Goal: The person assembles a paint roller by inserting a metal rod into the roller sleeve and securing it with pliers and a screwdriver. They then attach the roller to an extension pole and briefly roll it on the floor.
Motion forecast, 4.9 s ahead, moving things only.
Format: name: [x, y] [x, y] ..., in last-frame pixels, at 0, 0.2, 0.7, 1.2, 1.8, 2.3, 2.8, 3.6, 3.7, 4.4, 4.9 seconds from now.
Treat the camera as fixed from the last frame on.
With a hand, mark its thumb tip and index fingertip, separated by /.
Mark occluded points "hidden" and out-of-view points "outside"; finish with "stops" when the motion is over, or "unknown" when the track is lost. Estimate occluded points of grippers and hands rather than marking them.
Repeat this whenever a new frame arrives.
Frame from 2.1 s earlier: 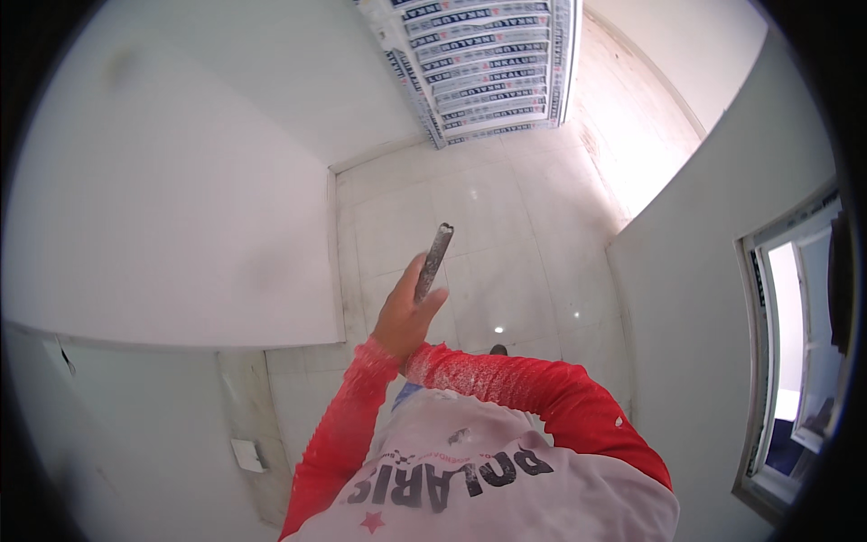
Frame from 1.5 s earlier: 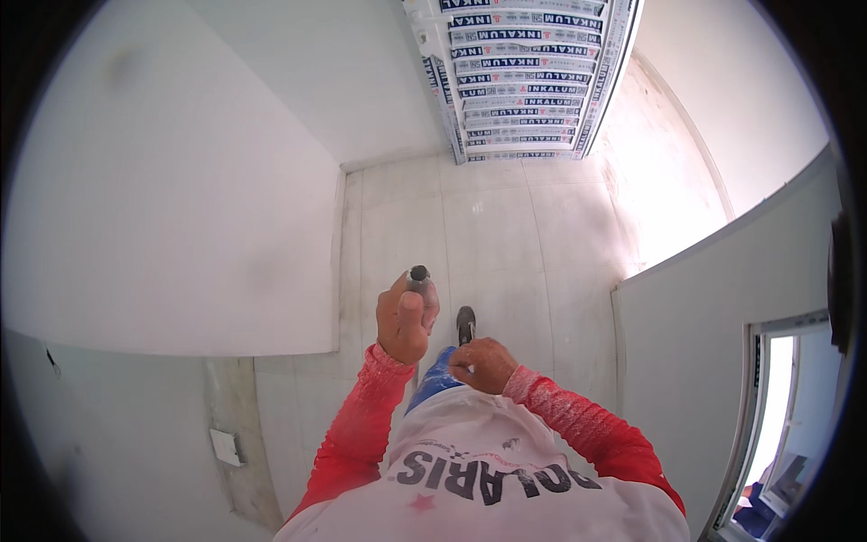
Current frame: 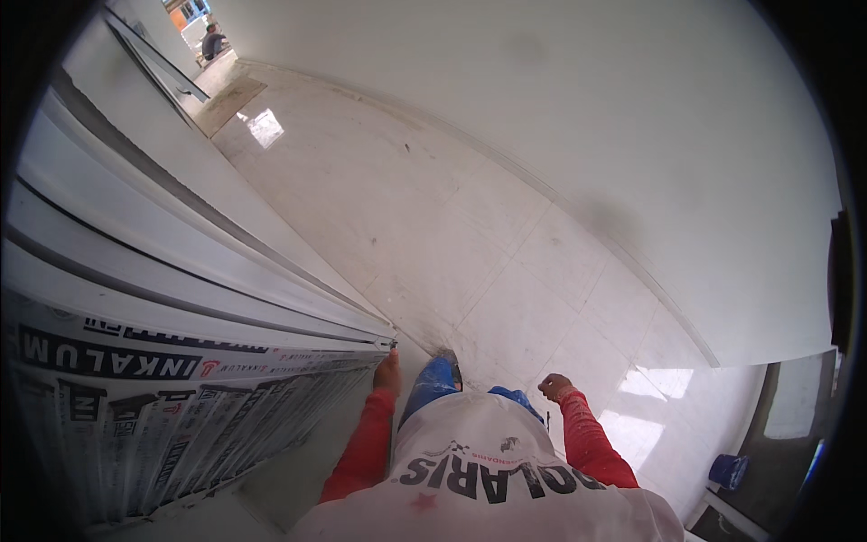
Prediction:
long paint-stained extension pole: [393, 352] [393, 309] [369, 187] [260, 61] [217, 59] [199, 59] [185, 87] [112, 136] [107, 145] [94, 211] [96, 265]
left hand: [393, 349]/[398, 364] [391, 302]/[396, 322] [346, 140]/[351, 157] [199, 40]/[214, 44] unknown
right hand: [536, 385]/[541, 386] [559, 364]/[560, 370] [489, 158]/[493, 161] [383, 106]/[387, 109] [310, 67]/[306, 65] [290, 65]/[297, 63] [265, 68]/[268, 65] [171, 132]/[172, 135] [176, 138]/[176, 140] [108, 246]/[108, 247] [108, 274]/[111, 274]

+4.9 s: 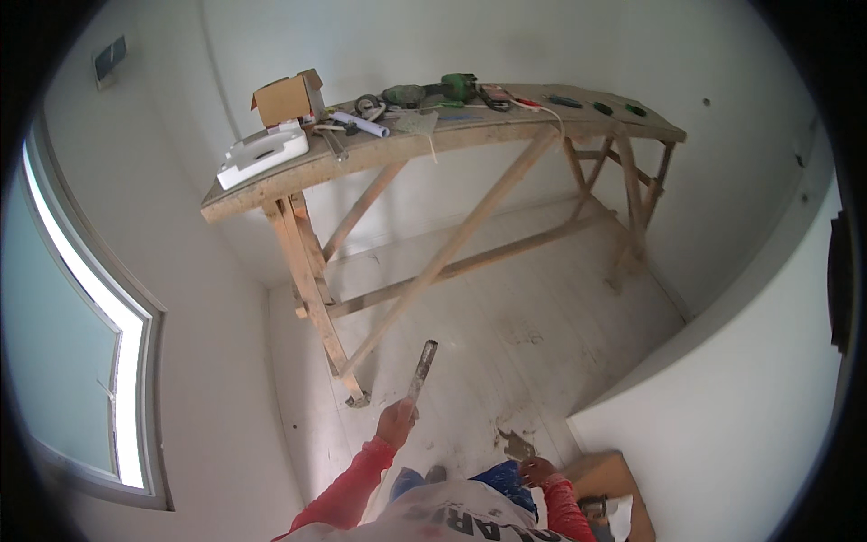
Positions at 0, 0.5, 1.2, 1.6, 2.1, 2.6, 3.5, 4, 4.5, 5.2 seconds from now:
long paint-stained extension pole: [410, 400] [427, 380] [409, 292] [351, 293] [348, 257] [267, 286] [291, 280] [310, 258] [309, 255] [332, 316]
blue-handled pliers: [562, 102] [562, 102] [562, 102] [555, 103] [563, 171] [491, 321] [494, 321] [499, 323] [492, 329] [491, 322]
left hand: [407, 399]/[414, 417] [459, 346]/[453, 361] [407, 317]/[402, 306] [373, 298]/[369, 290] [339, 244]/[340, 240] [270, 279]/[282, 284] [308, 276]/[315, 282] [317, 257]/[327, 260] [329, 254]/[334, 262] [387, 307]/[378, 312]
right hand: [519, 468]/[516, 468] [474, 316]/[463, 305] [507, 270]/[486, 260] [561, 109]/[559, 98] [571, 174]/[553, 185] [517, 311]/[492, 326] [504, 323]/[508, 330] [502, 332]/[511, 329] stops

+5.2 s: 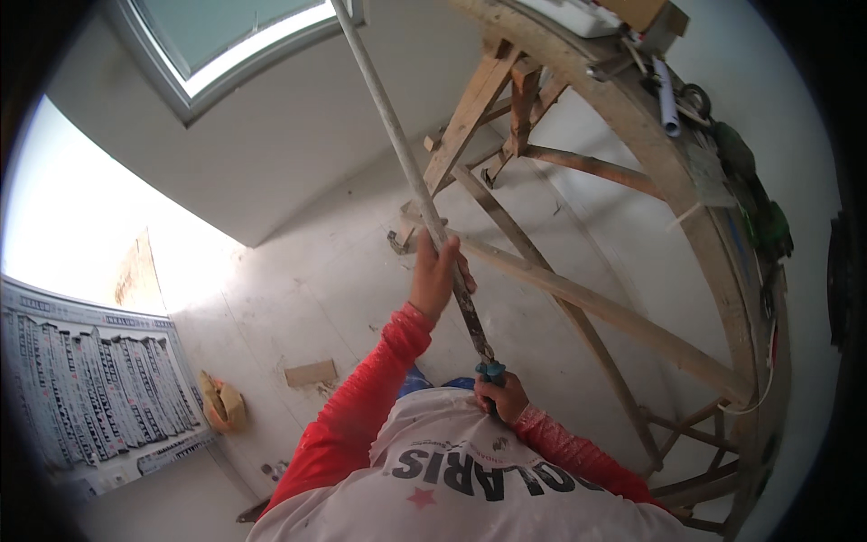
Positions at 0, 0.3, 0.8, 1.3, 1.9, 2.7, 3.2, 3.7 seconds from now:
long paint-stained extension pole: [413, 176] [414, 237] [409, 296] [422, 344] [413, 339] [407, 318] stops
blue-handled pliers: [490, 371] [516, 411] [448, 389] [455, 414] [451, 411] [446, 391] stops
left hand: [453, 237]/[448, 229] [469, 308]/[461, 302] [430, 370]/[450, 378] [436, 412]/[457, 419] [435, 410]/[452, 418] [408, 323]/[421, 331] stops
right hand: [478, 386]/[480, 392] [502, 420]/[502, 421] [441, 396]/[439, 404] [446, 417]/[445, 422] [443, 408]/[443, 416] [437, 396]/[438, 401] [442, 398]/[446, 397] [440, 394]/[444, 392]

